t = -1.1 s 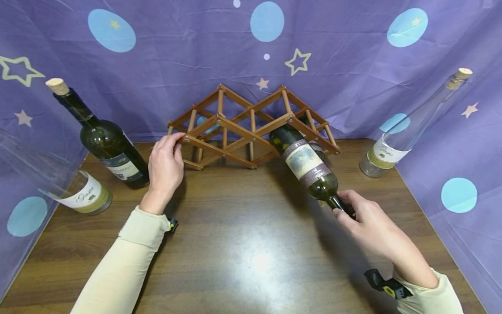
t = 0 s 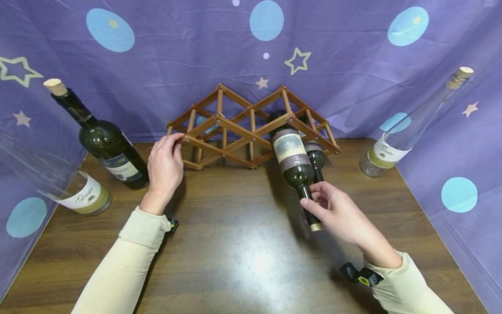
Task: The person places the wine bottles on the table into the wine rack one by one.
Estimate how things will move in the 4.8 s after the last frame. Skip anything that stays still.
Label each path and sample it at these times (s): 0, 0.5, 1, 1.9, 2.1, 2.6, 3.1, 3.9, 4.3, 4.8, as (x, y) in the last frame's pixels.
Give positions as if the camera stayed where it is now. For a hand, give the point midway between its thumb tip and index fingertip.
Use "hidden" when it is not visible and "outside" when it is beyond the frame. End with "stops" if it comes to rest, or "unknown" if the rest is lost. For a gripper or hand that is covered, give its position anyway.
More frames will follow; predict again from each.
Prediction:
dark green wine bottle with mauve and cream label: (293, 158) (291, 151) (288, 144) (286, 139) stops
left hand: (176, 138) (175, 139) (175, 139) (175, 139) (175, 140) (175, 140) (176, 139) (177, 141) (183, 146) (187, 156)
right hand: (298, 197) (292, 187) (287, 174) (285, 164) (285, 163) (286, 164) (302, 161) (340, 153) (361, 148) (390, 143)

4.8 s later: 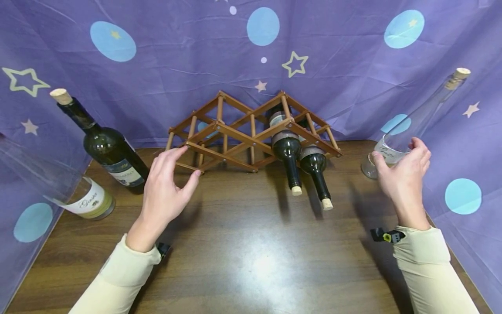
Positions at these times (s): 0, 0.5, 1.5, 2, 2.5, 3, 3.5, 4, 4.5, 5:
clear wine bottle with white and gold label: (404, 134) (405, 134) (405, 134) (405, 134) (408, 132) (408, 126) (402, 123) (387, 125) (366, 132) (350, 139)
left hand: (187, 160) (193, 171) (206, 197) (206, 198) (206, 197) (204, 192) (203, 186) (204, 182) (204, 178) (206, 177)
right hand: (390, 145) (395, 146) (385, 150) (385, 151) (386, 151) (387, 146) (388, 143) (383, 141) (375, 141) (369, 142)

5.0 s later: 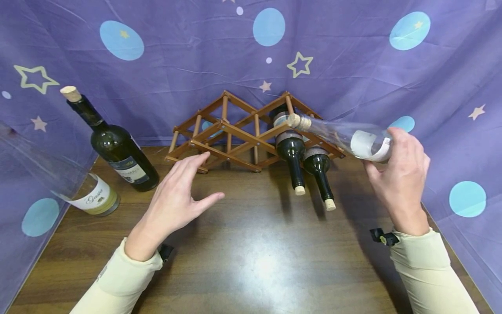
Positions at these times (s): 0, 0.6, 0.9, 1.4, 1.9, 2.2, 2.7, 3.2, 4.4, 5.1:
clear wine bottle with white and gold label: (355, 140) (342, 146) (334, 150) (323, 157) (313, 163) (305, 166) (293, 170) (283, 170) (264, 165) (243, 172)
left hand: (211, 175) (214, 174) (220, 175) (235, 176) (246, 179) (252, 181) (253, 181) (250, 180) (229, 180) (214, 190)
right hand: (373, 143) (365, 146) (357, 148) (345, 152) (331, 156) (323, 159) (308, 161) (294, 160) (324, 142) (329, 140)

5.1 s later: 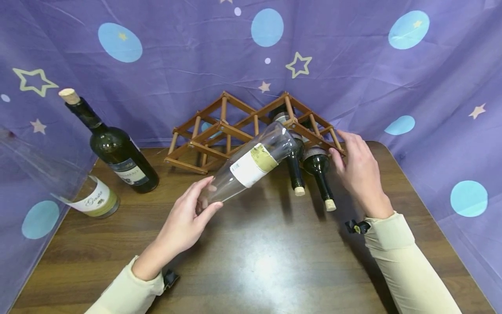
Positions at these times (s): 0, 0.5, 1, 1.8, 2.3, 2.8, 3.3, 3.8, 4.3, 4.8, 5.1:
clear wine bottle with white and gold label: (242, 173) (238, 184) (236, 191) (237, 189) (243, 188) (247, 186) (251, 180) (255, 172) (256, 164) (256, 160) (256, 158)
left hand: (213, 191) (209, 205) (208, 216) (215, 218) (223, 220) (233, 220) (241, 211) (251, 203) (254, 190) (254, 182) (255, 181)

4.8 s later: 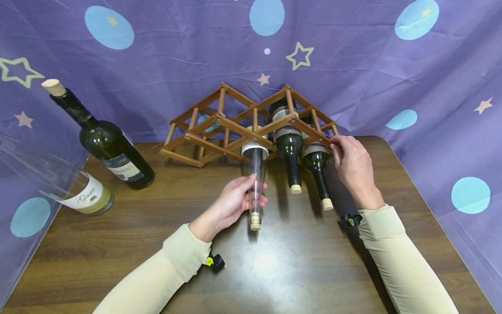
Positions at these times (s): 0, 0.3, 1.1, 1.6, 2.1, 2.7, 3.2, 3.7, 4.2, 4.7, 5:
left hand: (252, 179) (253, 177) (259, 174) (258, 171) (257, 172) (251, 174) (236, 170) (223, 167) (205, 164) (181, 164) (165, 162)
right hand: (326, 142) (327, 143) (331, 141) (331, 141) (331, 142) (332, 141) (330, 140) (328, 141) (324, 145) (320, 152) (319, 157)

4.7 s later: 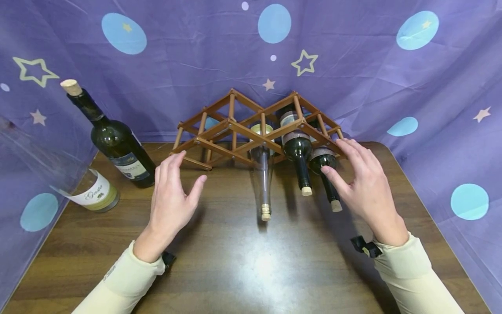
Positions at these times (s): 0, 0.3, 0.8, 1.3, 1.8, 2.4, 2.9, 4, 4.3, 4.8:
dark green wine bottle with blue and white label: (119, 147) (119, 147) (119, 147) (119, 147) (119, 146) (119, 146) (119, 148) (127, 141) (135, 139) (157, 133)
left hand: (189, 164) (173, 162) (140, 151) (117, 145) (108, 145) (111, 145) (113, 147) (126, 143) (135, 141) (158, 137)
right hand: (323, 156) (322, 160) (322, 168) unknown

